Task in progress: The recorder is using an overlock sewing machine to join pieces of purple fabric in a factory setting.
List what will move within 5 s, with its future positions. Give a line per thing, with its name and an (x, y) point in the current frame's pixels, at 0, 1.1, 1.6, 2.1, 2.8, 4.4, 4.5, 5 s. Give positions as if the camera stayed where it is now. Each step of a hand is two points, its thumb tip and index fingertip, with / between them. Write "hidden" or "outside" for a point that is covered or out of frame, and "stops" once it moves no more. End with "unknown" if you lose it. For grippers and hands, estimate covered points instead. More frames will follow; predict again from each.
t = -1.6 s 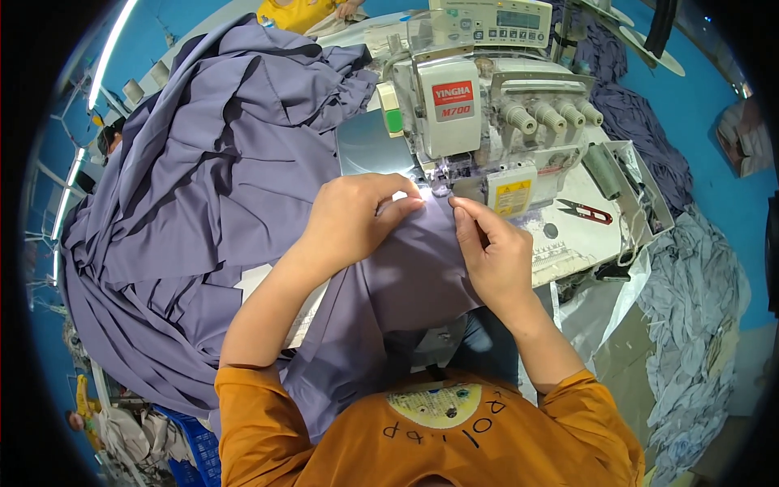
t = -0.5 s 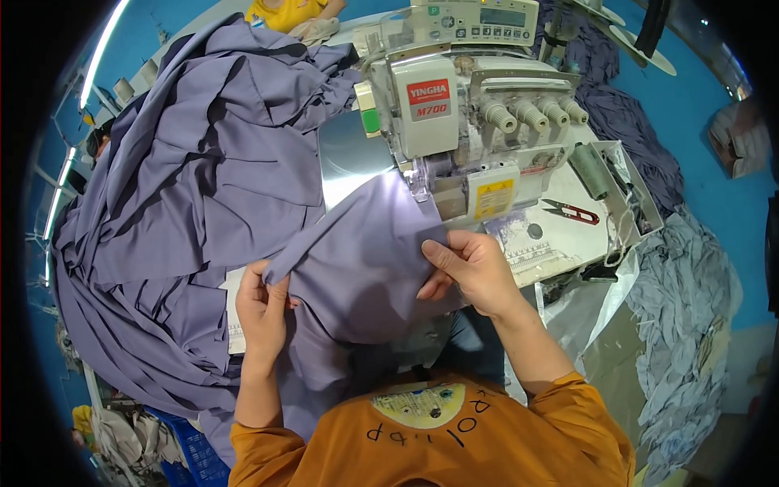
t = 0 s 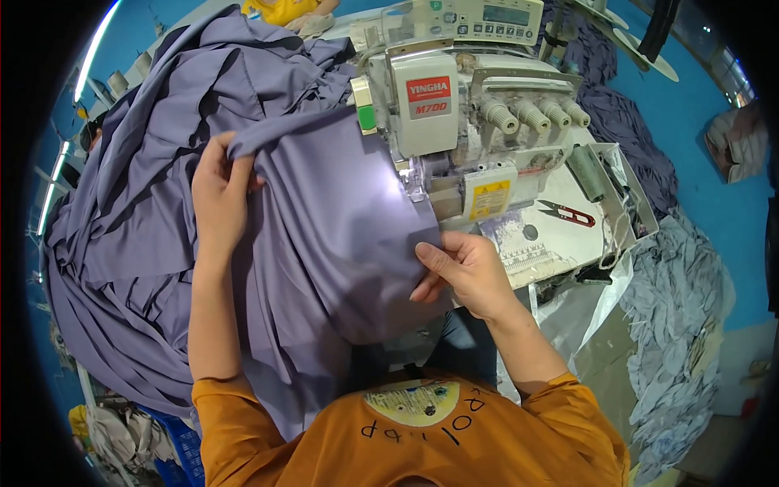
purple fabric piece: (326, 250) (296, 214) (307, 209) (309, 202) (321, 249) (220, 257) (170, 229) (232, 169)
left hand: (248, 147)/(252, 142) outside (399, 273)/(408, 254) (386, 270)/(402, 247) (365, 161)/(366, 154) (172, 400)/(156, 388) (105, 380)/(95, 373) (87, 252)/(77, 240)
right hand: (423, 244)/(415, 259) (423, 245)/(412, 260) (425, 242)/(417, 259) (429, 256)/(420, 226) (396, 197)/(383, 158) (159, 103)/(159, 104) outside (145, 201)/(146, 177)

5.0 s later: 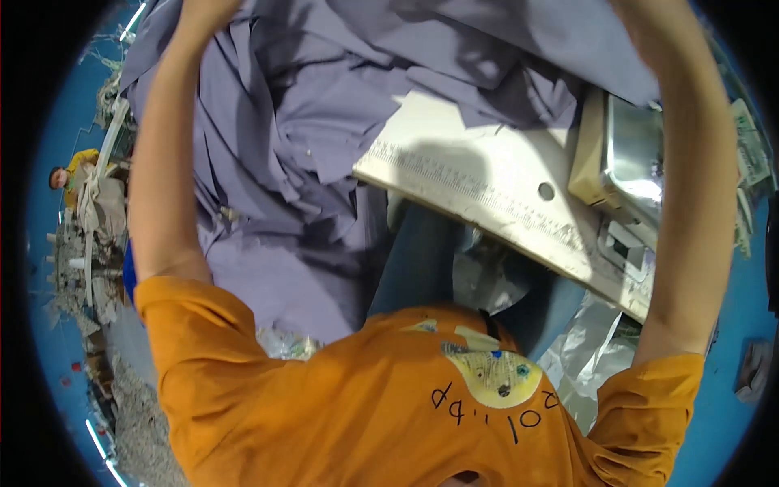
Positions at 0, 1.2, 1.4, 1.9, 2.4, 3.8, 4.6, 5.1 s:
purple fabric piece: (499, 30) (463, 22) stops
purple fabric piece: (286, 274) (333, 296) (334, 288) (388, 274) hidden (642, 230) (648, 226) (636, 228)
left hand: outside (323, 253)/(329, 250) (327, 252)/(331, 250) (330, 271)/(329, 251) outside (615, 239)/(634, 208) (631, 187)/(647, 173) (619, 179)/(642, 185)
right hand: outside (370, 309)/(372, 266) (341, 275)/(363, 235) (469, 270)/(457, 247) (764, 266)/(773, 260) (655, 256)/(673, 242) (636, 248)/(661, 227) (632, 248)/(623, 237)

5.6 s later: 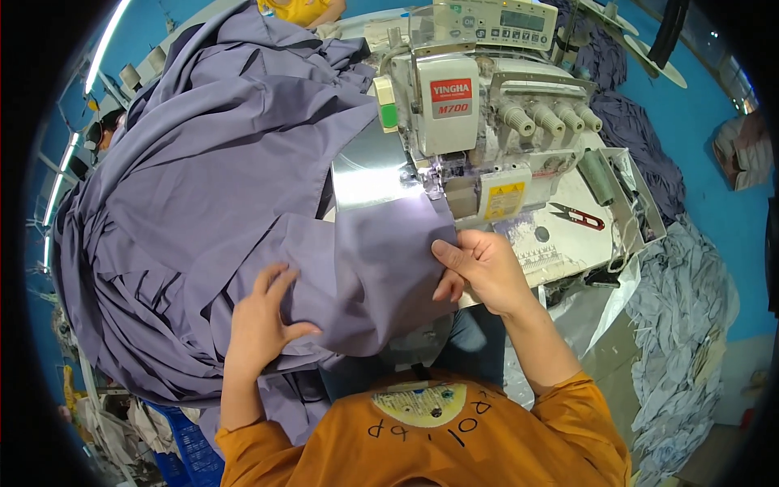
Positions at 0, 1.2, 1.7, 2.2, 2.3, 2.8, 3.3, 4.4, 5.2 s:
purple fabric piece: (353, 280) (340, 249) (320, 221) (328, 212) (305, 178) (307, 199) (304, 195) (296, 231) (281, 241)
left hand: (310, 306)/(299, 285) (243, 149)/(244, 148) (232, 59)/(232, 58) (332, 121)/(334, 79) (412, 247)/(430, 193) (396, 253)/(421, 226) (402, 255)/(415, 237) (366, 150)/(369, 142) (267, 166)/(261, 139)
right hand: (437, 244)/(436, 262) (439, 242)/(429, 258) (440, 242)/(430, 256) (445, 239)/(433, 256) (446, 240)/(433, 256) (441, 256)/(441, 220) (443, 251)/(448, 219) (401, 209)/(393, 162) (338, 301)/(324, 260)

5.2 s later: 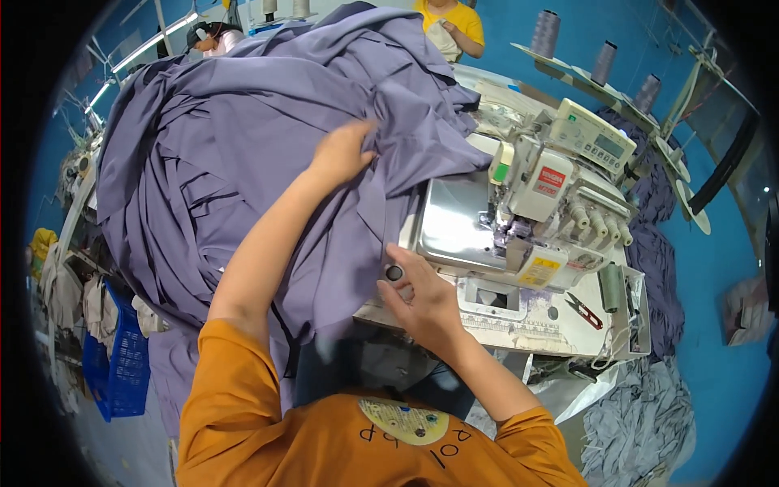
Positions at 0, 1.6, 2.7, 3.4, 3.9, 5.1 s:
purple fabric piece: (353, 219) (340, 40) hidden hidden hidden hidden
purple fabric piece: hidden hidden (229, 338) (237, 380) (245, 366) (262, 365)
left hand: (376, 155)/(383, 132) (192, 110)/(191, 80) (199, 235)/(197, 229) (284, 378)/(277, 374) (275, 351)/(275, 354) (231, 384)/(224, 375)
right hand: (390, 287)/(399, 250) outside (361, 257)/(361, 244) (387, 292)/(388, 290) stops

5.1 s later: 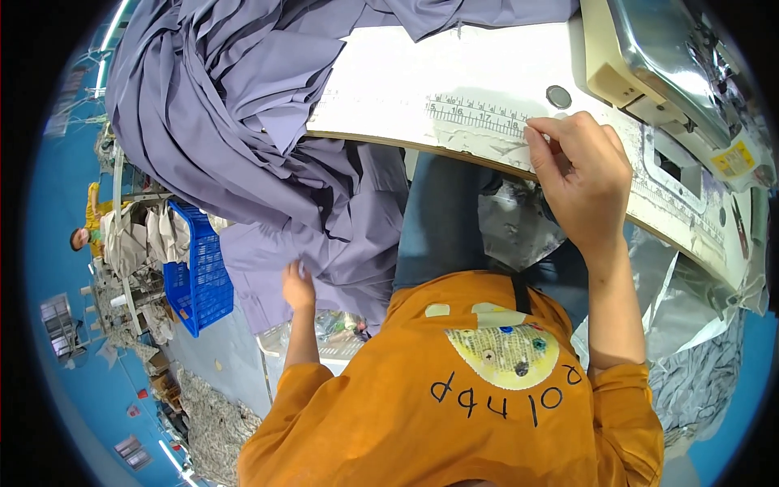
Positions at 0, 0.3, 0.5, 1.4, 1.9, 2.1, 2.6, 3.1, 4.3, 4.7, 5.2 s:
purple fabric piece: (341, 243) (342, 222) (346, 232) hidden (668, 372) (636, 249) (617, 154) (641, 135) (735, 113) hidden hidden
left hand: (307, 270)/(298, 262) (357, 211)/(347, 194) (355, 212)/(355, 211) unknown
right hand: (534, 134)/(539, 132) (535, 134)/(541, 134) (536, 142)/(543, 139) (531, 195)/(533, 153) (674, 301)/(730, 174) (689, 209)/(708, 155) (695, 164)/(726, 134) (708, 149)/(716, 123) (702, 146)/(675, 158) (704, 145)/(676, 161) (703, 146)/(671, 149)

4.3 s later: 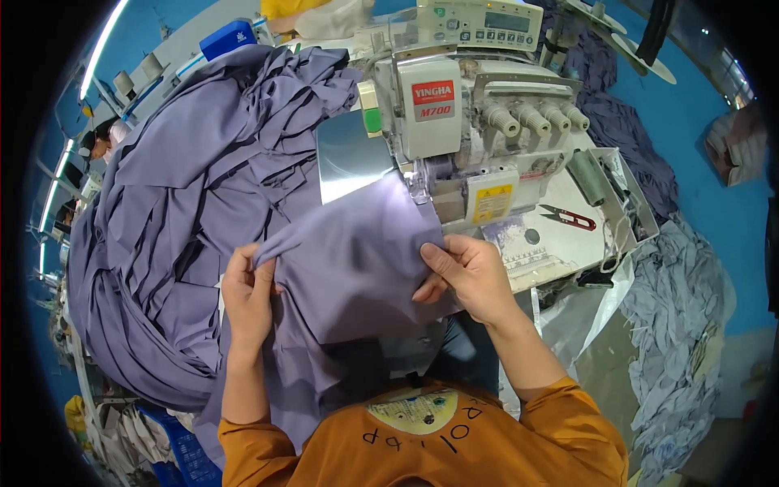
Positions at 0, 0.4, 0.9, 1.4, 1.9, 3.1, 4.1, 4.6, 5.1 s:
purple fabric piece: (341, 280) (332, 247) (317, 223) (297, 195) (299, 200) (293, 237) (307, 256) (231, 285) (175, 402)
left hand: (269, 255)/(270, 251) (252, 151)/(255, 149) (259, 58)/(260, 57) outside (417, 281)/(439, 250) (367, 166)/(371, 153) (314, 314)/(299, 308) (224, 401)/(215, 389) unknown
right hand: (427, 245)/(423, 263) (427, 244)/(424, 265) (427, 245)/(417, 259) (429, 246)/(417, 260) (431, 244)/(420, 260) (393, 199)/(380, 161) (303, 307)/(311, 275) (199, 197)/(204, 194) (169, 187)/(176, 170)

